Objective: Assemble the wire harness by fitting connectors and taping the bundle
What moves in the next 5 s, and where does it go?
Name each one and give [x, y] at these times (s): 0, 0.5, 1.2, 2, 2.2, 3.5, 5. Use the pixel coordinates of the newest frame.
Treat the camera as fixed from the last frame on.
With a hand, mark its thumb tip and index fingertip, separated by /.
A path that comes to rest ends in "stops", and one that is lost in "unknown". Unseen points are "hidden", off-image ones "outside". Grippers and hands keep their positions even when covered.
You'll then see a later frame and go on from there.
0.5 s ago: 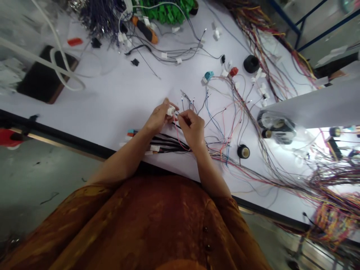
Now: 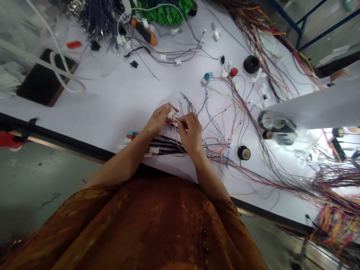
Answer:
white plastic connector: [172, 115] [174, 115] [178, 119] [174, 115] [164, 109] stops
multicoloured wire harness with black sleeves: [187, 151] [188, 151] [188, 149] [188, 150] [189, 153] [192, 154] [193, 155]
left hand: [171, 100]/[175, 114] [173, 104]/[178, 115] [177, 110]/[179, 118] [174, 105]/[176, 114] [160, 98]/[171, 107] [158, 98]/[171, 107] [162, 94]/[171, 107]
right hand: [179, 120]/[179, 126] [179, 120]/[181, 127] [181, 120]/[181, 129] [183, 125]/[179, 129] [190, 123]/[184, 122] [213, 146]/[209, 144] [239, 137]/[225, 138]

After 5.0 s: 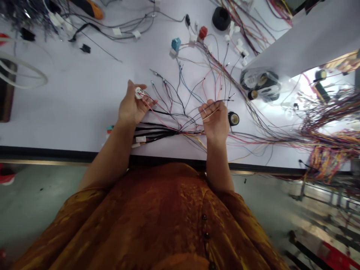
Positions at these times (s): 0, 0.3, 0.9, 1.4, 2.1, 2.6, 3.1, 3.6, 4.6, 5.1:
white plastic connector: [139, 93] [139, 93] [144, 91] [147, 93] [149, 93] [152, 95] [151, 94] [153, 95] stops
left hand: [128, 76]/[143, 88] [132, 77]/[145, 88] [138, 77]/[149, 87] [141, 81]/[152, 88] [143, 85]/[153, 90] [147, 87]/[155, 93] [151, 88]/[158, 93] [153, 88]/[160, 96] [146, 84]/[157, 95] [149, 86]/[157, 96]
right hand: [220, 100]/[208, 106] [174, 86]/[174, 92] [161, 88]/[164, 94] [160, 92]/[162, 98] [156, 94]/[158, 102] [158, 96]/[160, 102] [156, 94]/[160, 105] [159, 98]/[162, 105] [160, 101]/[162, 108] [158, 101]/[161, 110]

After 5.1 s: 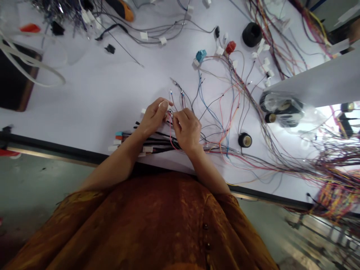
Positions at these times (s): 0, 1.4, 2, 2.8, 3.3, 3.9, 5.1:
white plastic connector: [168, 110] [156, 102] [155, 103] [156, 105] [157, 106] [160, 106] [158, 104]
left hand: [167, 100]/[173, 108] [148, 86]/[163, 99] [149, 89]/[161, 102] [154, 87]/[162, 103] [158, 90]/[161, 103] [160, 93]/[164, 105] [156, 92]/[165, 100]
right hand: [173, 114]/[174, 123] [188, 116]/[182, 119] [193, 135]/[192, 136] [184, 117]/[183, 120] [204, 111]/[205, 117] [207, 103]/[198, 113] [178, 106]/[185, 109]

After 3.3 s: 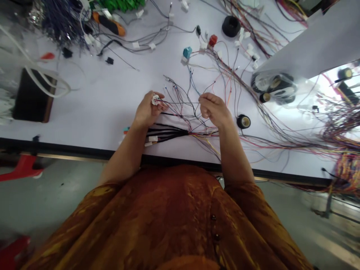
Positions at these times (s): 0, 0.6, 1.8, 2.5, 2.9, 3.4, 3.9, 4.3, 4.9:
right hand: [197, 96]/[199, 102] [197, 85]/[191, 95] [174, 97]/[180, 98] [195, 77]/[193, 66] [195, 116]/[192, 119] [188, 116]/[186, 118] [194, 118]/[191, 120] [182, 132]/[172, 130] [203, 116]/[201, 112]

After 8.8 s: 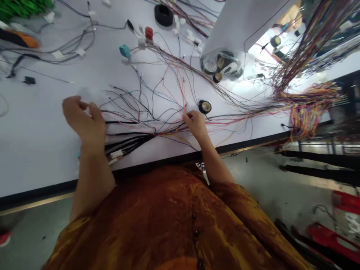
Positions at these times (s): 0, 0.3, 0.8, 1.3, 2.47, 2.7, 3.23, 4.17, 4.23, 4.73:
pink wire with small white plug: hidden hidden hidden hidden [186, 99] [183, 98] [186, 119] [171, 138] [169, 139] [159, 152]
left hand: [96, 107]/[89, 102] [93, 108]/[98, 110] [164, 104]/[164, 105] [188, 87]/[186, 88] [193, 116]/[194, 114] [187, 110]/[188, 114] [185, 129]/[188, 129] unknown
right hand: [185, 115]/[185, 118] [188, 125]/[187, 125] [190, 130]/[189, 127] [190, 130]/[190, 129] [195, 124]/[196, 126] [196, 124]/[194, 128] [194, 118]/[196, 125] [192, 122]/[192, 126] [192, 122]/[192, 126] [187, 123]/[185, 127]

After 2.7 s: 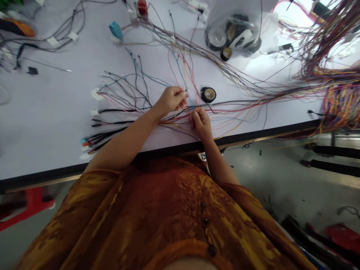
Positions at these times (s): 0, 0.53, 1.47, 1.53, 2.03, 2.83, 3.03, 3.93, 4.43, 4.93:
pink wire with small white plug: [184, 83] [187, 106] [170, 127] [169, 128] [157, 141] stops
left hand: [185, 96]/[187, 100] [183, 117]/[186, 117] unknown
right hand: [194, 111]/[193, 116] [191, 104]/[194, 112] [192, 110]/[192, 114] [192, 110]/[192, 114] [185, 110]/[184, 115] [182, 110]/[182, 110] [198, 102]/[195, 102] [196, 105]/[200, 104] stops

